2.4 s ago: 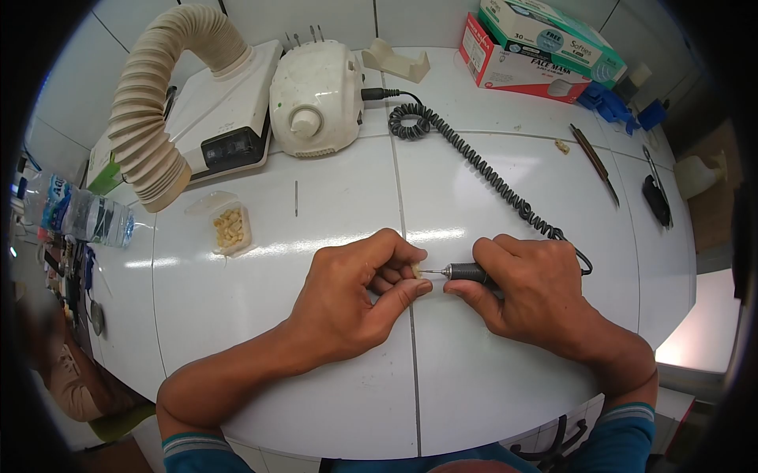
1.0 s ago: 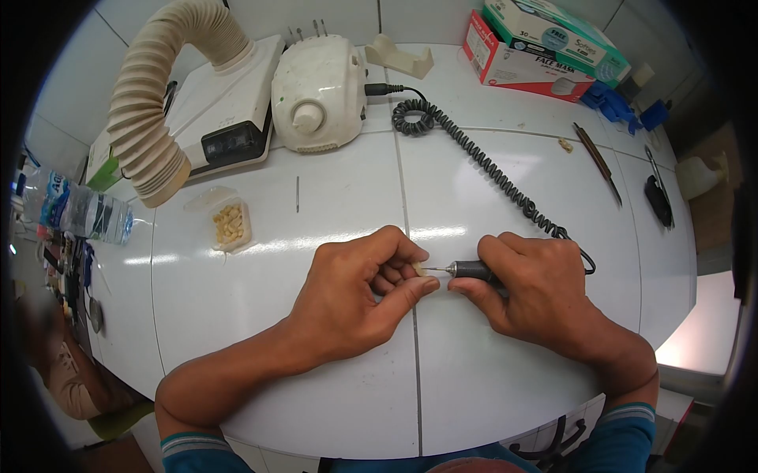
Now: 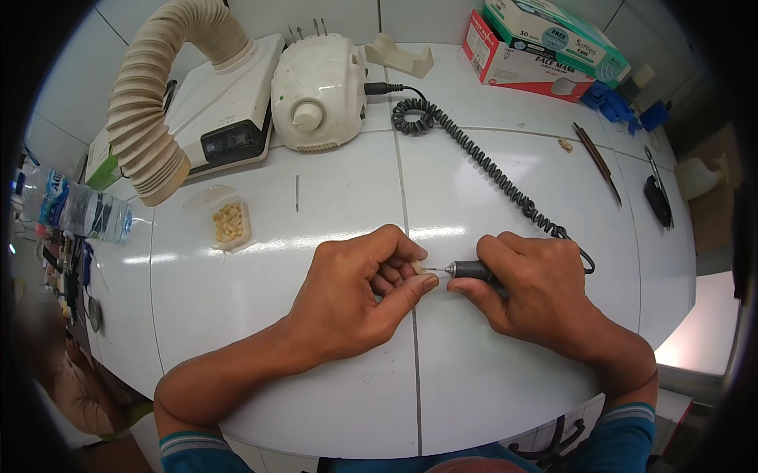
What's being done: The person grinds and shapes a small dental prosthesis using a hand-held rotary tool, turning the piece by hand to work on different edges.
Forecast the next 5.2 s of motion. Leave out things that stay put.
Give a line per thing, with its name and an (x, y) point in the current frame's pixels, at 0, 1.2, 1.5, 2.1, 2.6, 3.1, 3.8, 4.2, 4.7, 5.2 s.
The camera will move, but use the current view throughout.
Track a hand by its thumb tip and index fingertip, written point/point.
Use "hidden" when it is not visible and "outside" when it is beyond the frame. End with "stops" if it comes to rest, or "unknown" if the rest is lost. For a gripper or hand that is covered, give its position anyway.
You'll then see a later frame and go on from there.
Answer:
small ivory dental prosthesis: hidden (418, 267) (420, 267) (414, 255) (362, 284) (393, 262) (406, 262) (409, 266) stops
black corded rotary handpiece: (474, 270) (474, 271) (475, 268) (493, 250) (489, 236) (486, 241) (471, 271) (468, 266) (462, 265) (460, 264)
right hand: (451, 288)/(498, 276) (451, 288)/(498, 276) (452, 286)/(499, 275) (466, 268)/(506, 263) (471, 251)/(504, 249) (470, 255)/(505, 251) (451, 292)/(492, 269) (451, 285)/(491, 266) (448, 282)/(489, 268) (450, 279)/(490, 271)

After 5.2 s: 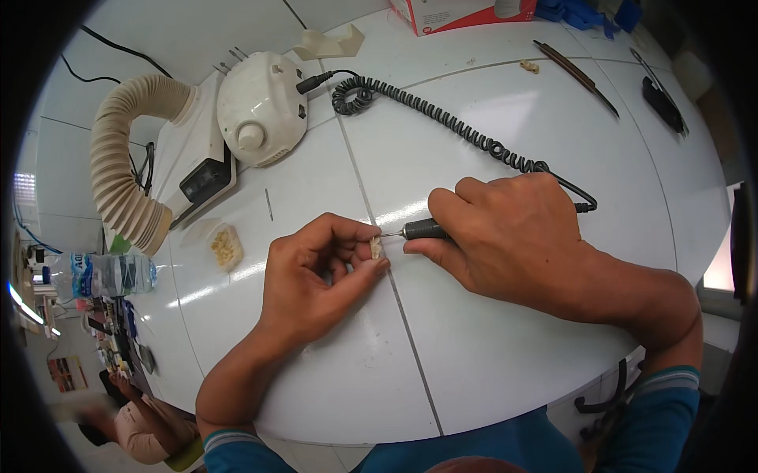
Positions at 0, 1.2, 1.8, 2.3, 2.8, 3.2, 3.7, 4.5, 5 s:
left hand: (380, 263)/(371, 237) (380, 265)/(373, 239) (379, 265)/(375, 239) (380, 265)/(372, 238) (372, 255)/(363, 227) (384, 269)/(369, 245) (384, 272)/(370, 250) stops
right hand: (421, 247)/(469, 228) (420, 248)/(468, 227) (424, 249)/(469, 229) (423, 248)/(468, 225) (426, 253)/(469, 224) (419, 263)/(469, 232) (415, 266)/(466, 237) stops

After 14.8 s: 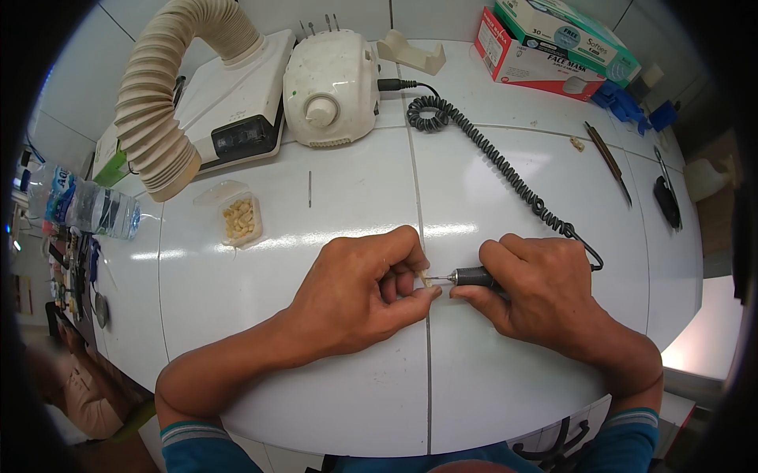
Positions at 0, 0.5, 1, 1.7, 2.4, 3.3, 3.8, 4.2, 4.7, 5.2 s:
small ivory dental prosthesis: (424, 277) (426, 273) (423, 271) (424, 268) (422, 269) (416, 254) (411, 262) (412, 267) stops
black corded rotary handpiece: (475, 277) (483, 270) (483, 271) (483, 271) (483, 273) (488, 268) (485, 267) (478, 277) stops
left hand: (430, 295)/(410, 276) (426, 292)/(420, 266) (421, 289)/(423, 260) (417, 287)/(419, 259) (429, 291)/(415, 262) (408, 271)/(399, 260) (408, 273)/(406, 260) (408, 279)/(408, 262) (403, 282)/(405, 266) (401, 279)/(405, 263)
right hand: (456, 296)/(504, 279) (460, 288)/(508, 276) (459, 290)/(508, 276) (459, 291)/(508, 275) (461, 296)/(506, 274) (470, 287)/(513, 271) (490, 283)/(508, 270) (500, 301)/(486, 264) (495, 298)/(482, 263) (492, 297)/(478, 258)

